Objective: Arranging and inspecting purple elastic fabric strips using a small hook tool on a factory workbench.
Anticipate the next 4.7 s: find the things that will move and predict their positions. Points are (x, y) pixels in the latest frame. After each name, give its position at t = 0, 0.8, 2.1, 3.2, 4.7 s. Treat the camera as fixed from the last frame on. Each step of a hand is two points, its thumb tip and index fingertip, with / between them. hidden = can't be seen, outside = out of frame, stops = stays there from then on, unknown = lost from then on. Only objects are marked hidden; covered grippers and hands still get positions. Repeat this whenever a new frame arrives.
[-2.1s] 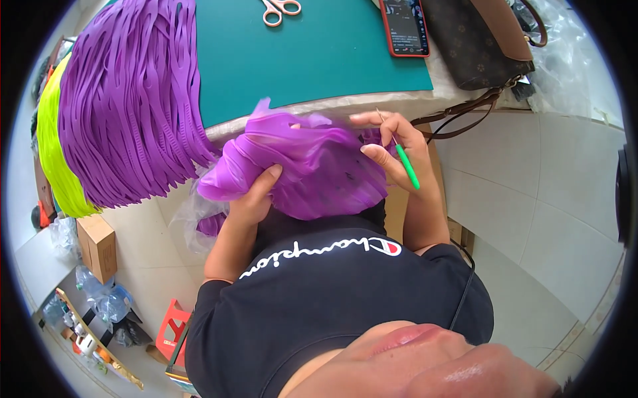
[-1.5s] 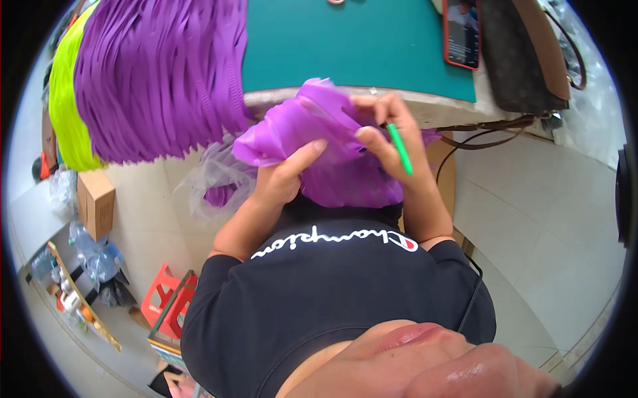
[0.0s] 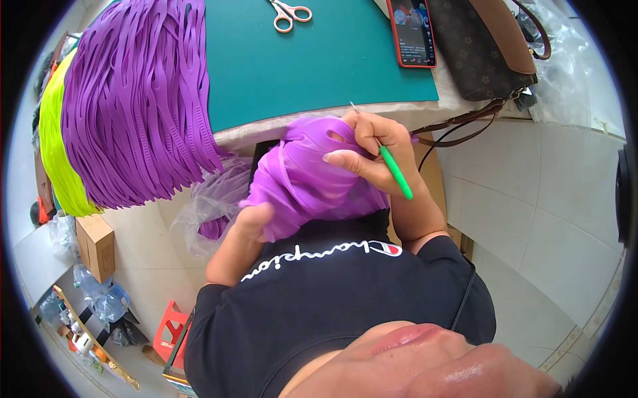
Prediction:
purple slotted elastic sheet: (309, 177) (299, 164) (310, 166) (301, 164) (297, 165)
green-handled hook tool: (393, 167) (390, 169) (386, 181) (373, 183) (376, 194)
left hand: (275, 225)/(307, 156) (309, 159)/(316, 141) (306, 152)/(316, 137) (305, 160)/(315, 150) (308, 147)/(315, 128)
right hand: (329, 160)/(375, 151) (363, 153)/(360, 144) (355, 153)/(359, 151) (339, 157)/(359, 162) (351, 185)/(346, 178)

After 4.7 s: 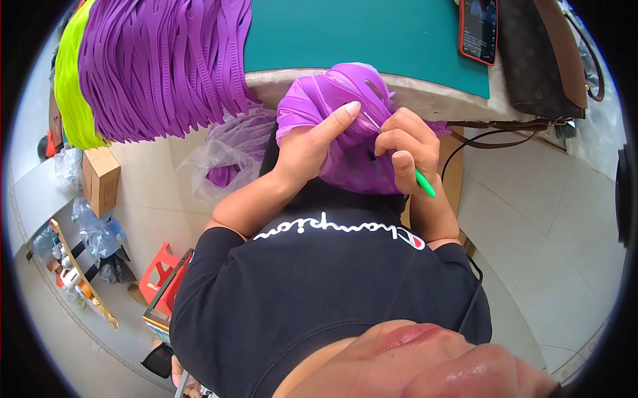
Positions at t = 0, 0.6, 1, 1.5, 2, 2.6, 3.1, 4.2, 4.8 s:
purple slotted elastic sheet: (337, 121) (336, 118) (342, 121) (352, 123) (355, 129) (346, 130) (346, 140) (332, 120) (338, 122)
green-handled hook tool: (415, 172) (416, 153) (424, 150) (411, 165) (539, 209) (503, 173) (506, 57) (436, 146) (446, 141)
left hand: (353, 105)/(364, 88) (356, 111)/(358, 102) (358, 126)/(360, 106) (351, 122)/(361, 114) (280, 94)/(306, 91) (296, 152)/(320, 129) (330, 193)/(355, 139) (337, 121)/(340, 93) (351, 130)/(348, 97)
right hand: (394, 156)/(384, 148) (388, 127)/(394, 144) (375, 125)/(404, 136) (374, 140)/(402, 132) (553, 190)/(546, 195) (493, 147)/(490, 147) (494, 33)/(501, 33) (394, 137)/(393, 127) (400, 122)/(402, 115)

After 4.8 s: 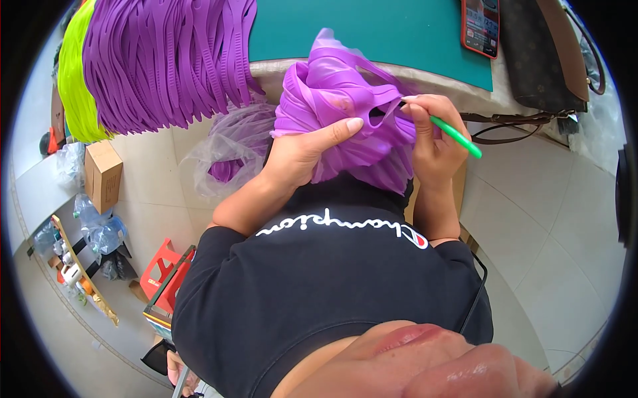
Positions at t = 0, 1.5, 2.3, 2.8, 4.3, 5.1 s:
purple slotted elastic sheet: (341, 111) (346, 107) (335, 101) (336, 102) (340, 103) (352, 98)
green-handled hook tool: (450, 131) (514, 185) (431, 131) (426, 134) (538, 176) (511, 113)
left hand: (354, 119)/(350, 87) (332, 106)/(335, 79) (353, 112)/(353, 88) (356, 117)/(355, 90) (316, 78)/(336, 67) (337, 115)/(328, 70)
right hand: (403, 111)/(406, 105) (502, 155)/(498, 137) (397, 121)/(392, 112) (386, 112)/(389, 108) (548, 139)/(540, 134) (499, 77)/(504, 75)

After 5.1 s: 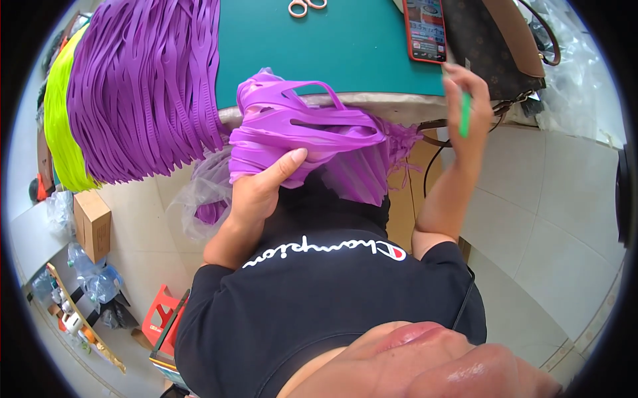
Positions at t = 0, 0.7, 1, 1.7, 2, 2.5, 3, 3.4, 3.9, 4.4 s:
purple slotted elastic sheet: (309, 134) (293, 137) (291, 140) (296, 138) (296, 135) (310, 131) (301, 135) (295, 135) (285, 137) (286, 138)
green-handled hook tool: (465, 111) (400, 151) (390, 147) (422, 128) (357, 161) (532, 195) (490, 175) (428, 151) (393, 135) (388, 147)
left hand: (298, 153)/(285, 112) (309, 141)/(306, 111) (309, 149)/(306, 121) (322, 158)/(316, 118) (328, 161)/(322, 120) (251, 119)/(263, 97) (291, 145)/(285, 106) (306, 155)/(299, 114) (309, 149)/(298, 110) (311, 151)/(299, 114)
right hand: (447, 80)/(452, 76) (370, 146)/(361, 136) (351, 147)/(349, 138) (375, 125)/(377, 118) (335, 129)/(332, 118) (539, 165)/(541, 163) (484, 154)/(479, 152) (399, 140)/(382, 138) (360, 135)/(350, 128) (350, 148)/(345, 140)

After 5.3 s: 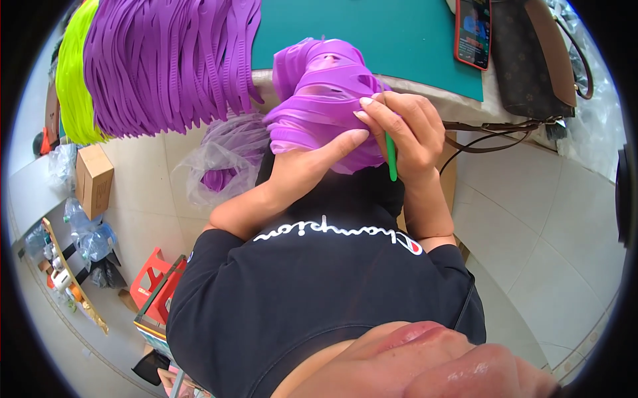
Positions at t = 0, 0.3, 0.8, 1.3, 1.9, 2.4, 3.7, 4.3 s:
green-handled hook tool: (390, 151) (528, 190) (528, 205) (445, 140) (428, 149) (393, 149) (428, 173) (397, 114)
thin purple scrap strip: hidden (476, 123) (516, 168) hidden hidden hidden hidden hidden
left hand: (356, 126)/(349, 89) (300, 88)/(309, 71) (308, 94)/(311, 67) (334, 117)/(336, 88) (354, 135)/(345, 97) (362, 136)/(355, 99) (349, 155)/(349, 106) (343, 149)/(340, 100)
right hand: (364, 111)/(372, 102) (542, 154)/(533, 151) (528, 178)/(522, 176) (420, 127)/(390, 110) (376, 113)/(387, 106) (369, 111)/(377, 99) (401, 158)/(383, 135) (377, 82)/(380, 73)

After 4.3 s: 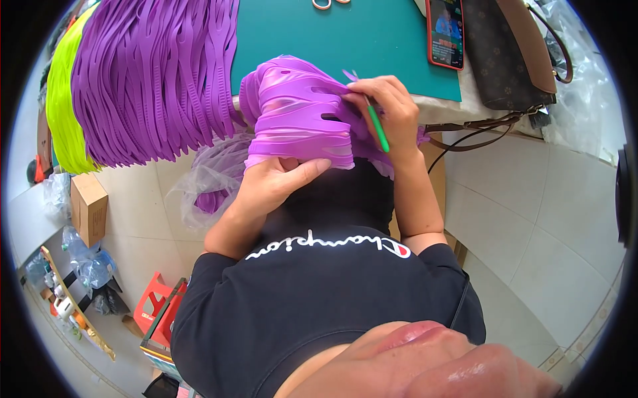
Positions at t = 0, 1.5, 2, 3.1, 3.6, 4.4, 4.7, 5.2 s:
purple slotted elastic sheet: (304, 111) (291, 115) (294, 114) (309, 146) (319, 150) (324, 155) (313, 161) (313, 158)
green-handled hook tool: (377, 124) (401, 132) (409, 143) (552, 216) (520, 185) (403, 194) (356, 177) (364, 140)
thin purple scrap strip: hidden hidden hidden (485, 191) (455, 158) hidden hidden hidden
left hand: (326, 165)/(319, 117) (336, 144)/(333, 119) (334, 155)/(331, 125) (298, 193)/(293, 179) (292, 188)/(284, 158) (280, 154)/(306, 153) (324, 215)/(331, 192) (315, 156)/(319, 145)
right hand: (355, 94)/(357, 86) (371, 131)/(362, 127) (366, 126)/(366, 122) (564, 207)/(561, 206) (515, 157)/(511, 154) (373, 180)/(381, 177) (327, 164)/(334, 162) (339, 119)/(335, 104)

